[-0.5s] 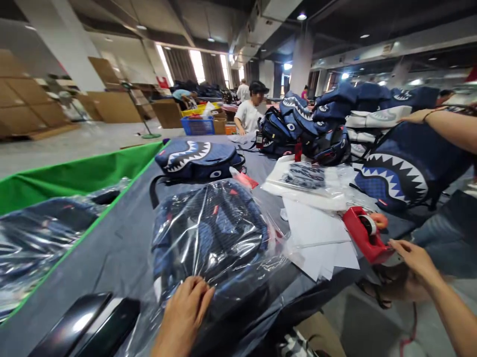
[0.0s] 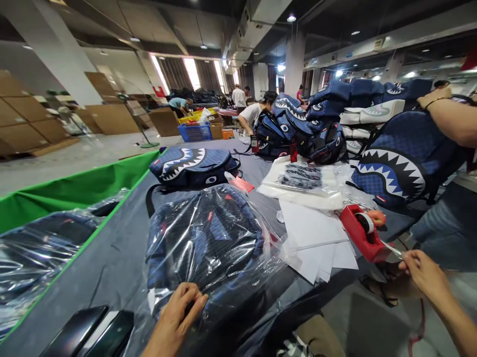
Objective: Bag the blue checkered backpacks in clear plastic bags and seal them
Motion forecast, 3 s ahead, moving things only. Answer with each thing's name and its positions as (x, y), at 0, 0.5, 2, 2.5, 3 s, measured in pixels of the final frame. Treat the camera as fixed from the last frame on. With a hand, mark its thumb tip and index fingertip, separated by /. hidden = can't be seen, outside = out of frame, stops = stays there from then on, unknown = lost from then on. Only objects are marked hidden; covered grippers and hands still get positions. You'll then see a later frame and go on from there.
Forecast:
strip of clear tape: (394, 250) (264, 270) hidden hidden hidden
left hand: (206, 296)/(199, 309) (205, 293)/(202, 306) (186, 309)/(183, 320) (179, 316)/(183, 318) unknown
right hand: (393, 248)/(399, 255) (269, 285)/(281, 284) (246, 267)/(248, 252) unknown

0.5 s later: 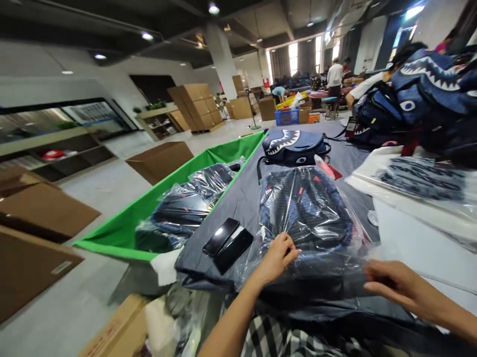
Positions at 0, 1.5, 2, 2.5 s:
blue checkered backpack: (306, 216) (301, 216) (296, 213) hidden
clear plastic bag: (309, 230) (304, 220) (297, 223) hidden
left hand: (298, 250)/(295, 257) (284, 252)/(281, 257) (278, 253)/(278, 256) unknown
right hand: (366, 281)/(379, 290) (336, 250)/(337, 238) unknown

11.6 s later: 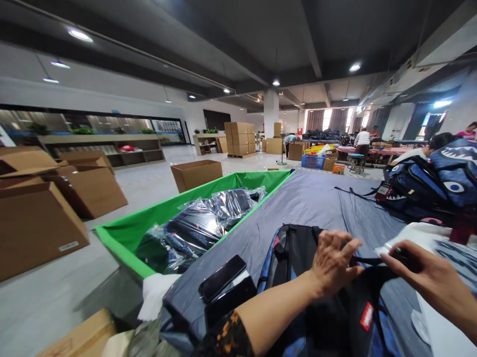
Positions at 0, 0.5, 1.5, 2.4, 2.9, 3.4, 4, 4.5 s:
blue checkered shark backpack: (322, 296) (317, 288) (314, 285) (323, 303) (328, 299) (326, 287) (323, 291) (333, 310)
left hand: (361, 266)/(362, 250) (346, 342)/(340, 334) (298, 248)/(299, 238) (336, 270)/(320, 247) (327, 268)/(319, 252) (332, 272)/(328, 252) (323, 260)/(326, 249) (345, 313)/(337, 306)
right hand: (380, 260)/(389, 261) (330, 240)/(332, 233) (324, 261)/(327, 246) (326, 251)/(329, 249) (349, 256)/(342, 244) (314, 240)/(312, 236) (304, 254)/(298, 240) (328, 288)/(321, 276)

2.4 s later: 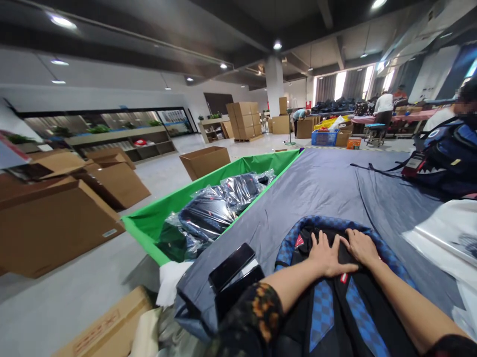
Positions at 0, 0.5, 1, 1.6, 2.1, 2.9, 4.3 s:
blue checkered shark backpack: (339, 293) (345, 286) (342, 275) (340, 280) (354, 306) (356, 309) outside
left hand: (355, 260)/(335, 233) (344, 257)/(334, 239) (350, 260)/(344, 239) (338, 247)/(342, 235) (370, 314)/(358, 303) (352, 323)/(353, 286) outside
right hand: (341, 237)/(345, 234) (369, 241)/(360, 228) (328, 226)/(325, 220) (316, 242)/(310, 226) (345, 278)/(337, 265) outside unknown

